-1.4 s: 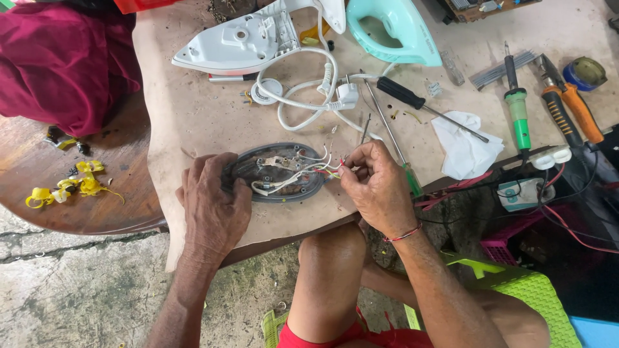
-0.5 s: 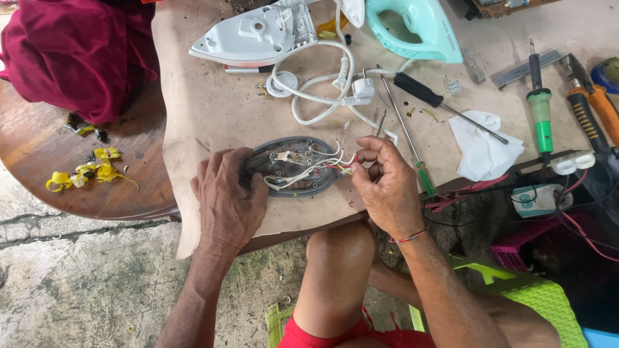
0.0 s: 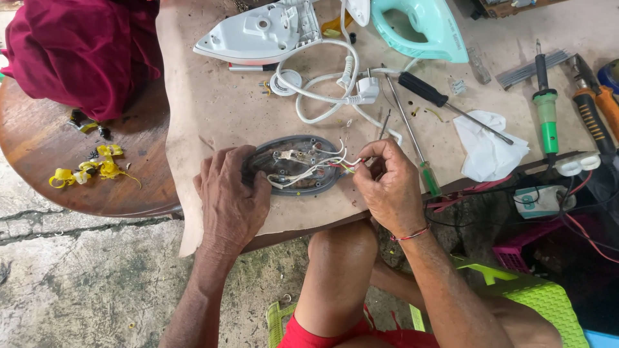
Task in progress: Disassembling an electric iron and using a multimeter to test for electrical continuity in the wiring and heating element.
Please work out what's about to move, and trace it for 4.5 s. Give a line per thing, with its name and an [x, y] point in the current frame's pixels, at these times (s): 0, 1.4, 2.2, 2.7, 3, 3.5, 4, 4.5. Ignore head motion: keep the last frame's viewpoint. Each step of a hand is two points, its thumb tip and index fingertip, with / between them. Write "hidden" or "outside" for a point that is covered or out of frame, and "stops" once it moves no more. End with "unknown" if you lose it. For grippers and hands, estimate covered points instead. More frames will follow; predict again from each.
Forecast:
black analog multimeter: hidden hidden hidden hidden hidden hidden [515, 192] [518, 230]
left hand: [263, 179]/[253, 151] [337, 161]/[340, 156] [319, 166]/[318, 157] unknown
right hand: [361, 167]/[361, 159] [350, 154]/[354, 145] [424, 235]/[423, 226] [474, 188]/[482, 183] [449, 186]/[451, 182] [453, 180]/[472, 169] [484, 202]/[519, 196] [481, 234]/[522, 242]

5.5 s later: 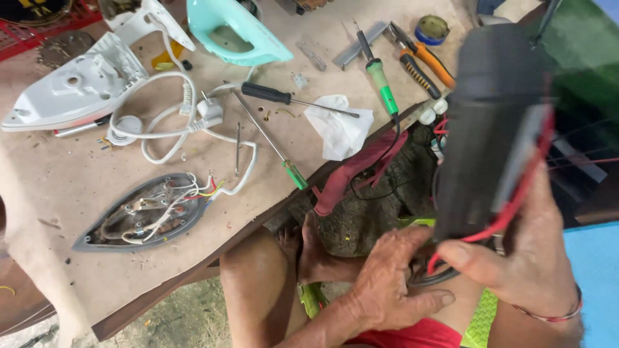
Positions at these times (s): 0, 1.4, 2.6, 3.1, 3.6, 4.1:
black analog multimeter: [491, 135] [288, 127] stops
red test probe with lead: [527, 174] [298, 128] [522, 153] [313, 254] [317, 255] [343, 256]
black test probe with lead: [430, 277] [304, 265] [281, 300] [258, 264] [278, 267] [315, 257]
left hand: [446, 295]/[435, 232] [303, 281]/[299, 249] [259, 330]/[290, 270] [214, 289]/[257, 251] [237, 278]/[275, 255] [276, 280]/[287, 268]
right hand: [442, 242]/[492, 128] [327, 110]/[315, 102] [465, 202]/[471, 160] [319, 267]/[305, 229] [328, 269]/[303, 237] [312, 270]/[313, 245]

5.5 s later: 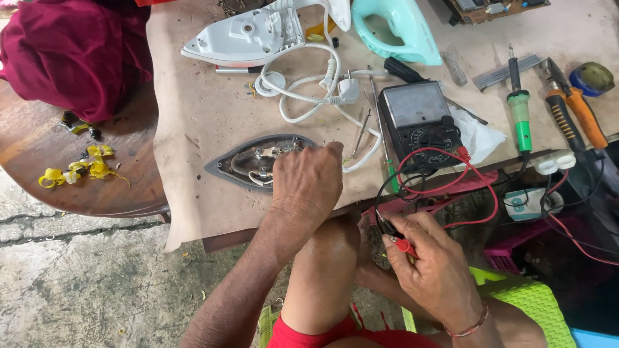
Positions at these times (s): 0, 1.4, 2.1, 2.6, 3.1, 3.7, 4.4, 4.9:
red test probe with lead: [405, 247] [396, 236] [381, 213] [361, 206] [376, 183] [359, 157] [355, 161] [353, 161]
black test probe with lead: [387, 227] [383, 222] [365, 196] [345, 189] [339, 206] [338, 211] [346, 213] [345, 212]
left hand: [318, 163]/[325, 170] [308, 175]/[320, 159] [333, 163]/[328, 158] [337, 176]/[337, 186] [334, 200]/[337, 199] [335, 206]/[331, 210] [335, 206]/[334, 210] [337, 205]/[338, 208]
right hand: [388, 240]/[389, 218] [379, 233]/[381, 211] [363, 206]/[366, 188] [356, 202]/[348, 178] [377, 192]/[373, 171] [373, 171]/[353, 145] [362, 176]/[339, 152] [371, 175]/[339, 147]

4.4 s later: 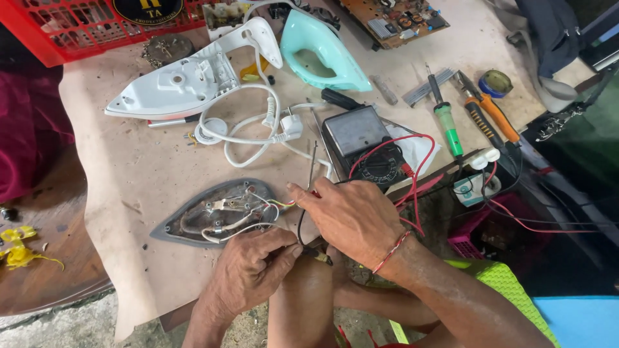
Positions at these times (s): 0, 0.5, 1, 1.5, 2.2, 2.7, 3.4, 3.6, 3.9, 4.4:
red test probe with lead: [309, 195] [308, 196] [273, 185] [265, 186] [264, 187] [276, 180] [230, 206] [228, 204] [261, 181] [260, 187]
left hand: [297, 247]/[296, 251] [298, 247]/[300, 250] [295, 248]/[289, 257] [297, 248]/[295, 255] [296, 247]/[290, 257] [295, 250]/[289, 258] [299, 252]/[300, 250] [299, 251]/[299, 249] [299, 250]/[300, 250] [296, 251]/[286, 261]
right hand: [319, 208]/[292, 189] [327, 206]/[291, 184] [282, 191]/[268, 184] [276, 196]/[265, 192] [274, 196]/[271, 198] [285, 189]/[280, 189] [238, 206]/[232, 202] [236, 204]/[232, 199] [262, 185]/[257, 170] [282, 194]/[266, 191]

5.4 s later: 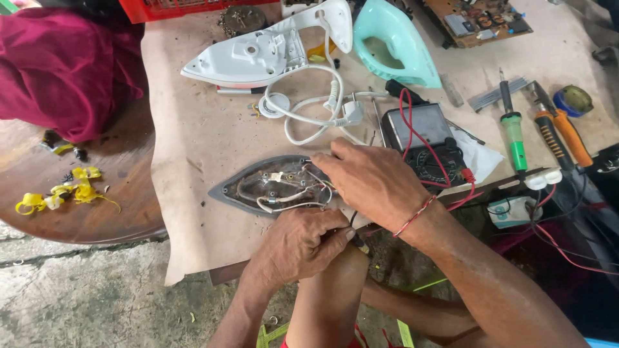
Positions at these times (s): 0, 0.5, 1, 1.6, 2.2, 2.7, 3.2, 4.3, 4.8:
red test probe with lead: [321, 160] [324, 159] [305, 171] [327, 160] [317, 165] [365, 177] [361, 182] [330, 183] [326, 189]
left hand: [348, 232]/[338, 240] [350, 233]/[352, 230] [350, 232]/[351, 230] [351, 234]/[350, 233] [350, 231]/[343, 238] [354, 234]/[345, 240] [352, 233]/[343, 239] [350, 237]/[339, 242] [350, 236]/[344, 238]
right hand: [336, 172]/[320, 161] [333, 170]/[318, 163] [318, 178]/[295, 168] [335, 167]/[317, 159] [332, 177]/[310, 165] [385, 186]/[360, 168] [382, 190]/[354, 180] [350, 189]/[336, 187] [343, 196]/[330, 193]

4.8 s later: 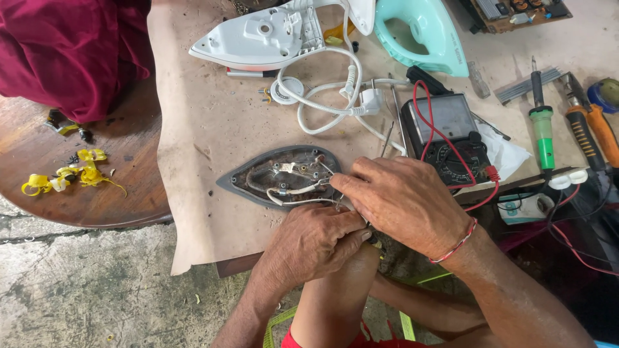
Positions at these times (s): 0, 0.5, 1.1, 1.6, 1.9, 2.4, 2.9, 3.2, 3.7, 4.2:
red test probe with lead: [340, 184] [349, 178] [358, 172] [348, 171] [348, 170] [349, 168] [347, 170] [351, 168] [350, 174] [425, 231]
black test probe with lead: [372, 238] [373, 236] [375, 238] [374, 239] [374, 237] [376, 238] [372, 238] [373, 238] [378, 239] [389, 243]
left hand: [364, 234]/[357, 236] [362, 233]/[350, 239] [367, 234]/[353, 239] [366, 234]/[348, 240] [364, 233]/[351, 239] [369, 235]/[359, 240] [364, 235]/[358, 239] [369, 234]/[355, 238] [366, 235]/[364, 233] [356, 241]/[358, 203]
right hand: [358, 191]/[344, 188] [358, 190]/[352, 190] [368, 182]/[348, 181] [357, 176]/[344, 180] [346, 179]/[345, 183] [355, 179]/[341, 180] [358, 175]/[336, 175] [358, 175]/[344, 177] [351, 183]/[351, 186] [394, 274]/[386, 259]

